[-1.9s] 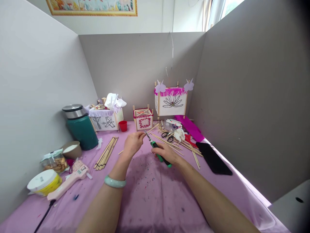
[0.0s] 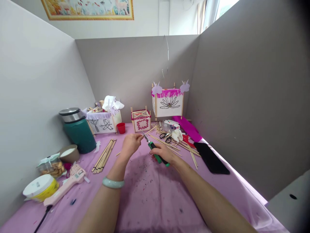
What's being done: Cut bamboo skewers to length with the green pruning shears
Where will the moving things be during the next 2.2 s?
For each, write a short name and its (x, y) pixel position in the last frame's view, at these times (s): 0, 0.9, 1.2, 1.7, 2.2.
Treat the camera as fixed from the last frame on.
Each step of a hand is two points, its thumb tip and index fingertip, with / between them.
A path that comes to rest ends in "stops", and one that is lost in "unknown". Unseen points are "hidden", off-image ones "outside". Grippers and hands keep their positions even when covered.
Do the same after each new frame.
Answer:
green pruning shears: (154, 148) (157, 146) (157, 147) (148, 145) (149, 144)
left hand: (143, 136)/(144, 142) (143, 135)/(143, 134) (148, 136)/(148, 141) (136, 147)/(136, 145) (135, 150)/(134, 145)
right hand: (151, 152)/(152, 152) (154, 145)/(154, 147) (154, 144)/(153, 147) (146, 149)/(150, 149) (146, 147)/(152, 147)

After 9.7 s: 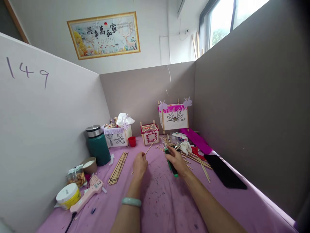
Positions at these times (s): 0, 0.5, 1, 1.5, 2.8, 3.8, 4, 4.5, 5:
green pruning shears: (168, 157) (166, 159) (163, 165) stops
left hand: (144, 156)/(145, 156) (147, 151)/(148, 151) (149, 151)/(150, 149) (149, 152)/(151, 151) stops
right hand: (164, 159)/(164, 149) (164, 159)/(163, 159) (161, 167)/(160, 169) stops

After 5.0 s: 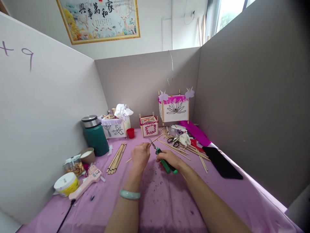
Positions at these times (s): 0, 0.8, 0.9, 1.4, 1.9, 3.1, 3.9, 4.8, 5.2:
left hand: (149, 145)/(150, 145) (150, 144)/(150, 145) (150, 145)/(150, 145) (149, 145)/(149, 145) (149, 145)/(150, 146) (149, 145)/(150, 148) (150, 145)/(150, 152) (149, 146)/(150, 151) (147, 147)/(148, 149)

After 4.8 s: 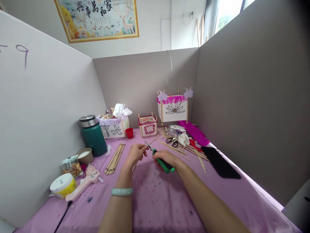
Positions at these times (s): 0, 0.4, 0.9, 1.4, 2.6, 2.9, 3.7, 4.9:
green pruning shears: (157, 155) (156, 155) (157, 155) (157, 155) (166, 164) (166, 164) (166, 164) (160, 148)
bamboo skewer: (144, 148) (144, 148) (144, 147) (144, 147) (149, 151) (149, 152) (138, 141) (143, 142)
left hand: (148, 147)/(149, 151) (146, 147)/(147, 149) (148, 146)/(149, 150) (147, 146)/(148, 151) (153, 151)/(153, 152) (152, 152)/(152, 155) (142, 139)/(143, 138) (144, 140)/(147, 143)
right hand: (153, 158)/(154, 160) (153, 159)/(154, 159) (153, 157)/(154, 159) (152, 157)/(153, 159) (156, 150)/(157, 151) (155, 152)/(157, 154) (159, 156)/(166, 152) (158, 155)/(157, 146)

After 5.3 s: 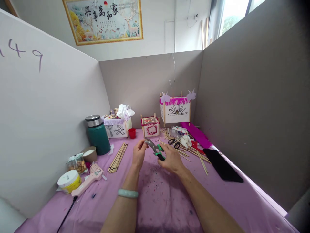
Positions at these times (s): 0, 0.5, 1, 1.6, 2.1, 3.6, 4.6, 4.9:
right hand: (160, 159)/(158, 145) (160, 159)/(158, 145) (160, 160)/(158, 147) (160, 159)/(157, 148) (159, 160)/(157, 146) (159, 160)/(156, 146) (160, 161)/(156, 149) (159, 160)/(156, 152)

